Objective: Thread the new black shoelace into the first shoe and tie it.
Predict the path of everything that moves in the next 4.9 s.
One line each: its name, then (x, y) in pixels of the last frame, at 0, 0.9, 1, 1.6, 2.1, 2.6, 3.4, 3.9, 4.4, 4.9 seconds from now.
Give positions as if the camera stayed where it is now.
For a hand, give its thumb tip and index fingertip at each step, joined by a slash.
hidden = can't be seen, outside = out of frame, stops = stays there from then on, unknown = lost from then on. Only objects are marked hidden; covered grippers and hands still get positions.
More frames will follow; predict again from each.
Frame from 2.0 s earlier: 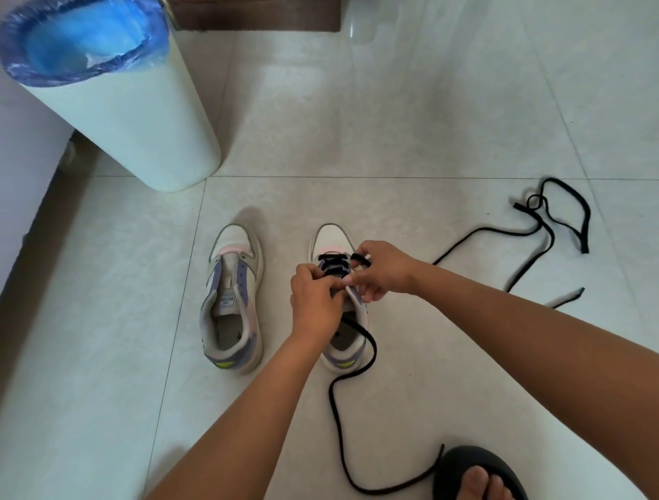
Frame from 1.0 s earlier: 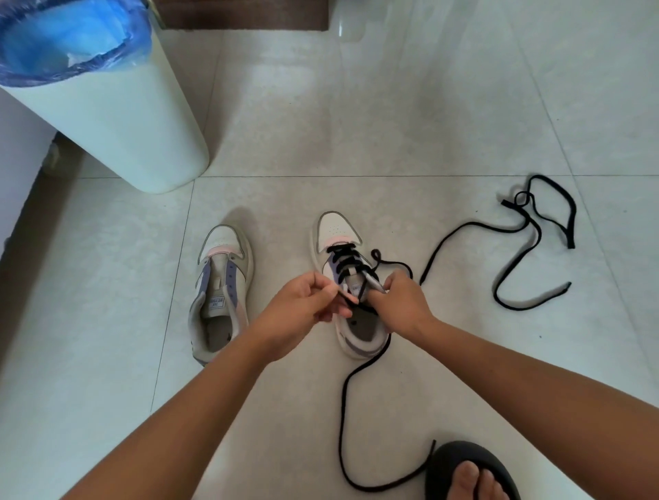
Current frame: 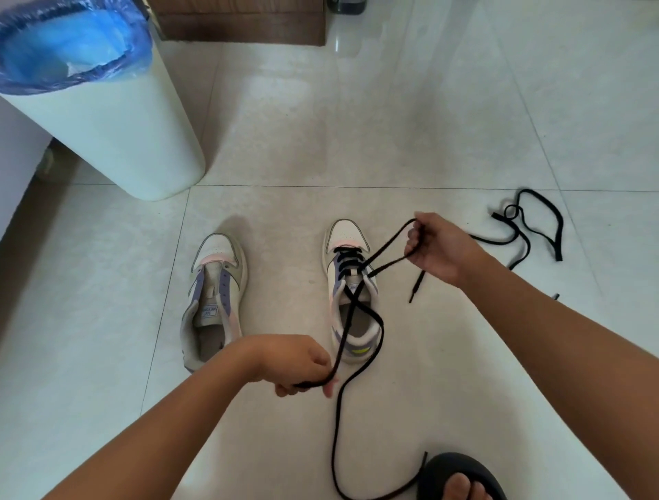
white sneaker with purple and pink trim: (350, 288) (360, 285) (367, 287) (368, 290) (364, 287) (369, 281) stops
black shoelace threaded through a sneaker: (353, 264) (359, 260) (359, 258) (359, 261) (368, 262) (379, 256) (375, 259) (372, 261) stops
left hand: (335, 372)/(331, 394) (360, 277)/(350, 278) (367, 281)/(358, 277) (359, 278)/(351, 284) (365, 312)/(359, 318) (325, 423)/(316, 415) (265, 273)/(260, 287) (214, 228)/(202, 254) (125, 187)/(132, 201) (92, 209)/(92, 201)
right hand: (410, 217)/(416, 226) (406, 233)/(405, 239) (411, 227)/(407, 237) (368, 305)/(384, 294) (379, 290)/(389, 293) (386, 284)/(394, 286) (371, 295)/(382, 288) (373, 288)/(387, 302) (406, 261)/(418, 265) (421, 270)/(426, 272)

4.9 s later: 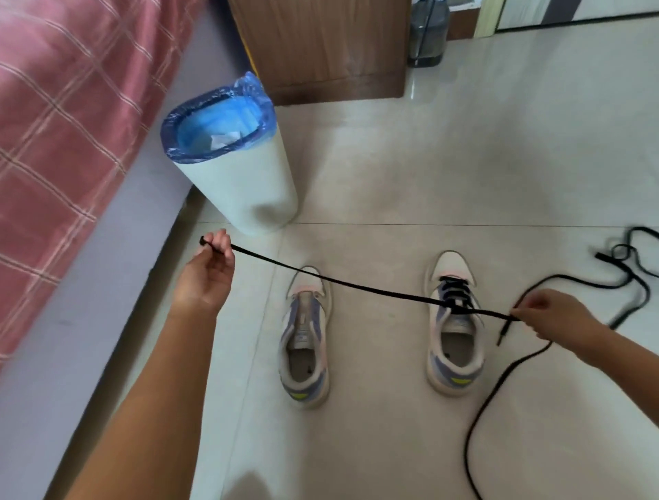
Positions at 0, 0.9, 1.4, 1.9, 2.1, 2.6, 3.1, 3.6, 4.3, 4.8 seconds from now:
white sneaker with purple and pink trim: (455, 321) (447, 320) (447, 319) (451, 320) (451, 320) (450, 320) (451, 320) (454, 321) (433, 335) (438, 339)
black shoelace threaded through a sneaker: (455, 298) (452, 292) (450, 294) (448, 297) (447, 297) (449, 295) (450, 297) (456, 298) (432, 318) (431, 314)
left hand: (224, 245)/(226, 239) (429, 299)/(430, 304) (440, 316)/(437, 311) (431, 331)/(424, 333) (430, 329)/(423, 332) (435, 334)/(427, 338) (431, 330)/(425, 336) (430, 328)/(424, 336) (417, 353)/(410, 366) (428, 321)/(417, 317)
right hand: (512, 312)/(517, 315) (445, 312)/(445, 309) (443, 316)/(444, 315) (538, 381)/(497, 364) (656, 467)/(604, 457) (479, 342)/(486, 337) (478, 378)/(489, 387) (503, 436)/(507, 446) (482, 349)/(483, 343) (480, 369)/(470, 351)

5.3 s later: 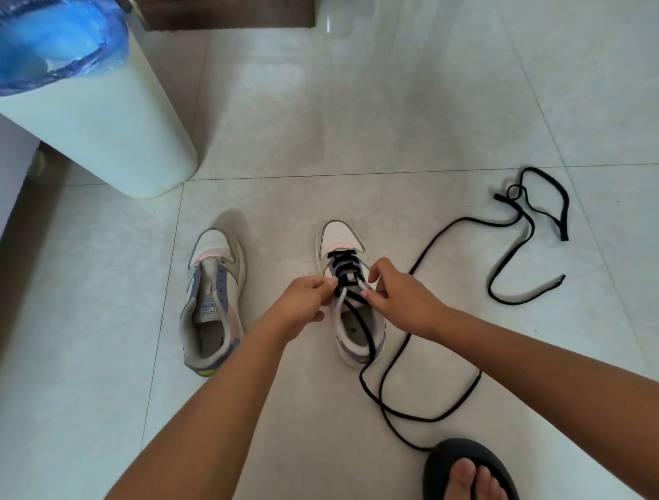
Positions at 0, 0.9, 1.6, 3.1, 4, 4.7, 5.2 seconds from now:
white sneaker with purple and pink trim: (351, 293) (344, 291) (352, 289) (313, 286) (308, 283) stops
black shoelace threaded through a sneaker: (347, 271) (348, 270) (349, 269) (309, 262) (301, 262) (300, 261) (294, 259)
left hand: (338, 279)/(344, 292) (328, 290)/(332, 287) (340, 305)/(332, 309) (291, 299)/(282, 312) (292, 300)/(285, 314) stops
right hand: (361, 288)/(370, 282) (347, 295)/(348, 296) (365, 307)/(358, 284) (594, 252)/(584, 251) (334, 279)/(332, 262) (480, 250)/(464, 245) (628, 267)/(624, 268)

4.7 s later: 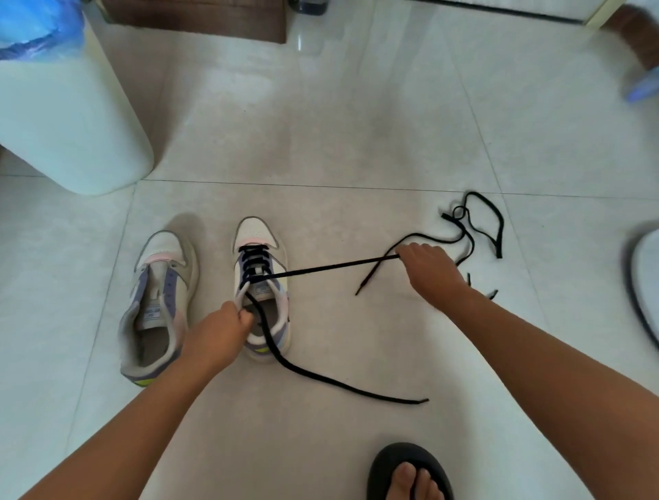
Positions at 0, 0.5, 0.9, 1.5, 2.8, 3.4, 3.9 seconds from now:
white sneaker with purple and pink trim: (261, 290) (263, 290) (262, 293) (269, 295) (298, 285) (316, 278) (316, 278)
black shoelace threaded through a sneaker: (256, 267) (251, 266) (257, 271) (260, 268) (296, 269) (315, 262) (313, 261)
left hand: (244, 307)/(238, 323) (241, 308)/(238, 323) (248, 313)/(237, 325) (264, 282)/(264, 280) (262, 291)/(263, 292) (305, 310)/(299, 307) (309, 291)/(305, 297)
right hand: (426, 262)/(413, 258) (547, 282)/(544, 283) (421, 318)/(417, 329) (284, 280)/(286, 268) (320, 283)/(333, 282) (333, 286)/(346, 281) (333, 287)/(343, 284)

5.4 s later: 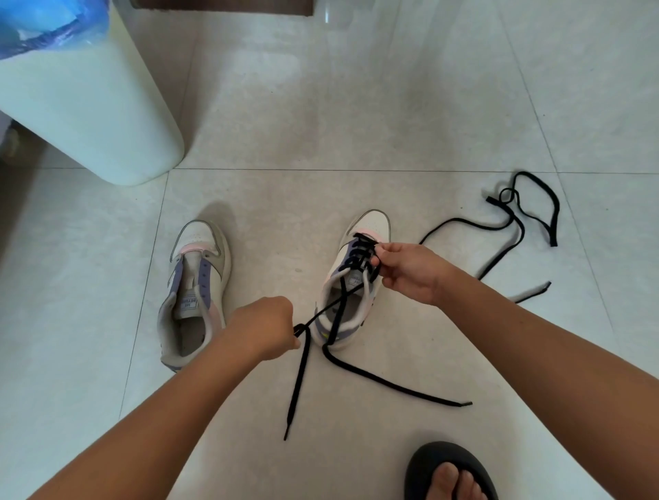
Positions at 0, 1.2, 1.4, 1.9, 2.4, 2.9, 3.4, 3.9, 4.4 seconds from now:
white sneaker with purple and pink trim: (353, 278) (362, 280) (362, 278) (348, 286) (334, 298) (337, 303) (338, 300) (342, 307) (344, 313)
black shoelace threaded through a sneaker: (359, 256) (362, 259) (364, 259) (351, 267) (330, 279) (338, 288) (337, 287) (340, 292) (342, 293)
left hand: (299, 335)/(283, 334) (351, 279)/(348, 289) (341, 292)/(339, 302) (340, 336)/(331, 351) (314, 277)/(310, 289) (318, 256)/(321, 254) (315, 261)/(322, 249) (321, 262)/(324, 253) (322, 281)/(321, 288)
right hand: (373, 251)/(370, 250) (362, 288)/(379, 283) (373, 285)/(389, 280) (364, 295)/(375, 285) (355, 293)/(359, 291) (340, 258)/(337, 251) (350, 266)/(342, 256) (347, 268)/(341, 257) (349, 273)/(356, 274)

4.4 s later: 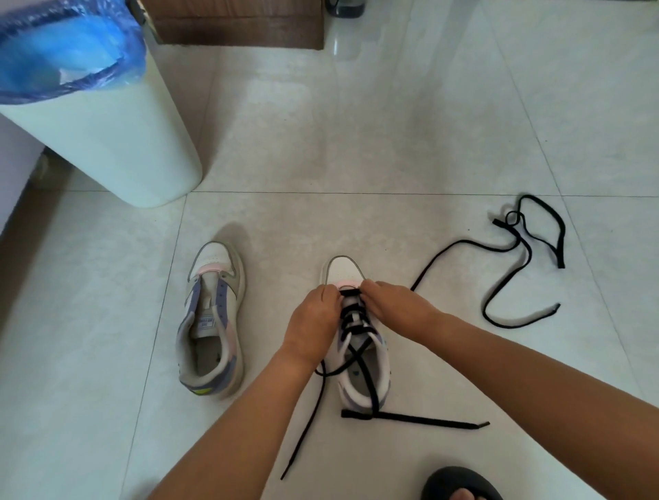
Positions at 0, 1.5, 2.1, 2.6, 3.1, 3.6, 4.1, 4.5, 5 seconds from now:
black shoelace threaded through a sneaker: (354, 313) (360, 318) (359, 315) (353, 314) (354, 306) (358, 308) (344, 306) (348, 298) (359, 304)
left hand: (335, 302)/(334, 308) (341, 300)/(343, 286) (353, 303)/(342, 302) (343, 302)/(339, 315) (345, 311)/(336, 306) (351, 312)/(349, 316) (341, 306)/(333, 321) (341, 302)/(339, 311) (355, 302)/(345, 314)
right hand: (361, 294)/(368, 295) (359, 304)/(362, 306) (358, 307)/(367, 315) (360, 301)/(369, 319) (355, 314)/(372, 329) (366, 316)/(374, 326) (355, 307)/(371, 320) (357, 297)/(365, 311) (361, 303)/(376, 316)

